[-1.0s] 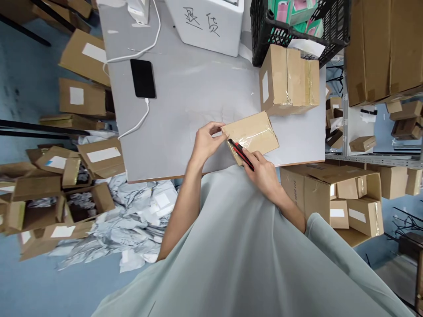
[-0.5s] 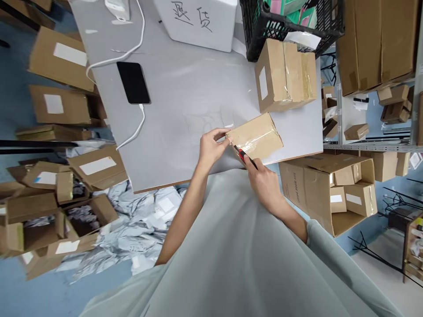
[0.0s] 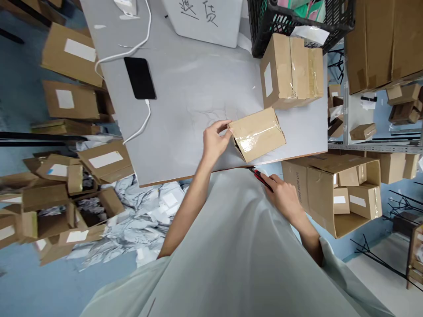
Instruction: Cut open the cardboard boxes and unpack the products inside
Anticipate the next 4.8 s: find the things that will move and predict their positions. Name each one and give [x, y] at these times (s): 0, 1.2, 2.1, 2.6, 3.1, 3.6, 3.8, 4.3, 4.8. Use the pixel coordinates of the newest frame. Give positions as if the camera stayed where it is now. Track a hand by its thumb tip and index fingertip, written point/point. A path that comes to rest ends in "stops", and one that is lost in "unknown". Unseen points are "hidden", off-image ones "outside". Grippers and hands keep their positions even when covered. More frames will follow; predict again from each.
small taped cardboard box: [256, 134] [240, 139] [239, 139] [241, 139] [267, 136] [260, 133] stops
red and black utility knife: [262, 180] [269, 141] [270, 142] [289, 144] [282, 141] [290, 141] [288, 134] [251, 136] [250, 136]
left hand: [231, 129]/[231, 121] [260, 137]/[259, 130] [266, 153]/[262, 136] [265, 156]/[257, 122] [271, 158]/[275, 116] [244, 151]/[226, 128] [235, 143]/[230, 136] [233, 141]/[232, 142] [233, 142]/[233, 143]
right hand: [267, 188]/[259, 175] [272, 148]/[269, 137] [276, 155]/[269, 138] [288, 151]/[287, 148] [283, 137]/[279, 141] [290, 146]/[287, 147] [286, 141]/[284, 137] [255, 139]/[251, 135] [260, 138]/[253, 137]

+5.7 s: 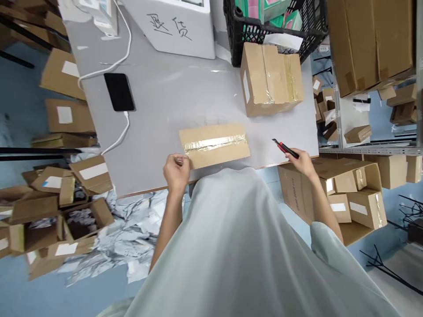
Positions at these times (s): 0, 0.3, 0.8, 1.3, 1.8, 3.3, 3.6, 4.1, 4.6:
small taped cardboard box: [219, 144] [213, 145] [213, 145] [213, 145] [242, 136] [248, 136] [251, 139] [251, 138] [241, 142]
red and black utility knife: [286, 149] [261, 152] [256, 155] [261, 148] [276, 145] [232, 150] [237, 157] [252, 176] [271, 140]
right hand: [285, 152]/[284, 153] [260, 157]/[258, 160] [256, 157]/[252, 153] [261, 152]/[257, 151] [274, 150]/[270, 149] [238, 164]/[237, 148] [245, 172]/[240, 156] [257, 184]/[254, 169] [270, 147]/[270, 143]

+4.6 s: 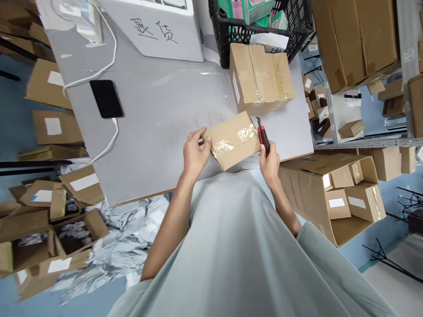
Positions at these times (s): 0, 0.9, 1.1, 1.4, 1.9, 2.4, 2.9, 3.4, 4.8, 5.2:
red and black utility knife: [263, 137] [261, 146] [260, 145] [258, 144] [259, 142] [265, 163] [260, 147] [262, 148] [250, 165] [249, 164]
left hand: [211, 138]/[208, 127] [254, 153]/[251, 133] [253, 153]/[251, 133] [253, 152]/[251, 133] [253, 147]/[253, 137] [250, 147]/[254, 140] [252, 147]/[254, 137] [251, 146]/[252, 136] [229, 151]/[225, 147] [221, 148]/[222, 150]
right hand: [262, 145]/[262, 141] [262, 153]/[262, 142] [261, 152]/[261, 141] [259, 153]/[261, 142] [261, 155]/[262, 146] [267, 175]/[269, 167] [261, 161]/[264, 146] [263, 163]/[264, 146] [250, 173]/[247, 157] [251, 171]/[248, 156]

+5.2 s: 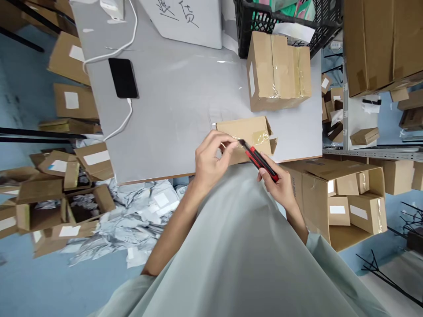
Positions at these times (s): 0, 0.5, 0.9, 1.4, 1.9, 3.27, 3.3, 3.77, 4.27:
small taped cardboard box: [246, 137] [246, 137] [246, 137] [246, 137] [213, 143] [190, 125] [191, 123] [189, 137] [189, 135]
red and black utility knife: [259, 161] [281, 148] [279, 143] [278, 140] [276, 147] stops
left hand: [234, 142]/[235, 143] [220, 148]/[218, 147] [214, 154]/[217, 148] [265, 159]/[265, 120] [207, 170]/[188, 129] [165, 155]/[151, 134] [165, 154]/[152, 133] [168, 138]/[176, 125] [126, 136]/[135, 119]
right hand: [261, 169]/[258, 153] [280, 154]/[283, 142] unknown

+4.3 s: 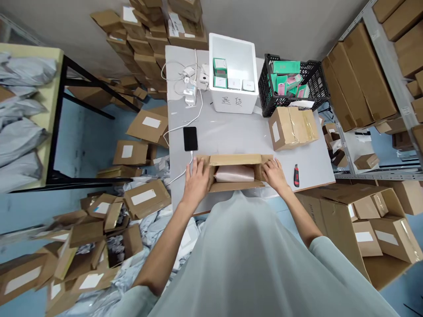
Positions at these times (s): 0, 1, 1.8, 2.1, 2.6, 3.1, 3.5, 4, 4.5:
small taped cardboard box: [235, 173] [237, 169] [217, 172] [217, 172] [217, 172] [217, 172] [226, 171] [194, 183] [187, 180]
yellow-orange book: [235, 174] [221, 175] [244, 191] [257, 184] [288, 175] [272, 176] stops
white foam wrapping sheet: [235, 173] [220, 175] [244, 188] [258, 182] [289, 174] [272, 175] stops
left hand: [210, 178]/[213, 166] [208, 178]/[216, 165] [233, 187]/[237, 185] [248, 181]/[248, 179] [280, 180]/[277, 177] [267, 185]/[261, 182] [212, 181]/[199, 174] [164, 202]/[158, 196] [197, 189]/[192, 179]
right hand: [263, 171]/[260, 168] [226, 174]/[225, 179] [260, 203]/[259, 193] [285, 195]/[276, 182] [295, 178]/[292, 174] [277, 173]/[278, 170] [252, 173]/[257, 158] [224, 172]/[220, 161] [251, 170]/[250, 164]

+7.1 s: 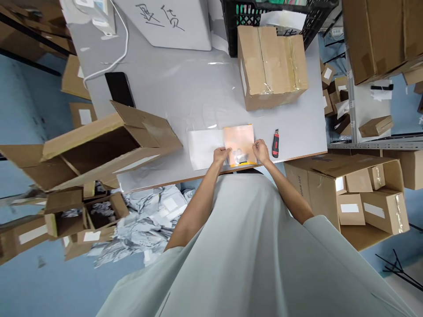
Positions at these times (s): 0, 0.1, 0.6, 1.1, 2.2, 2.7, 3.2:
yellow-orange book: [240, 146] [241, 146] [249, 144] [244, 141] [247, 145] [231, 134] [214, 106]
white foam wrapping sheet: [213, 148] [213, 148] [218, 148] [210, 139] [206, 139] [208, 138] [227, 141]
left hand: [232, 149]/[229, 150] [232, 148]/[229, 150] [241, 149]/[244, 147] [235, 144]/[236, 145] [239, 146]/[239, 149] [220, 134]/[219, 138] [206, 107]/[202, 109]
right hand: [254, 145]/[252, 145] [256, 145]/[254, 145] [241, 148]/[243, 149] [253, 141]/[253, 145] [256, 141]/[253, 145] [259, 136]/[258, 145] [261, 138]/[265, 147]

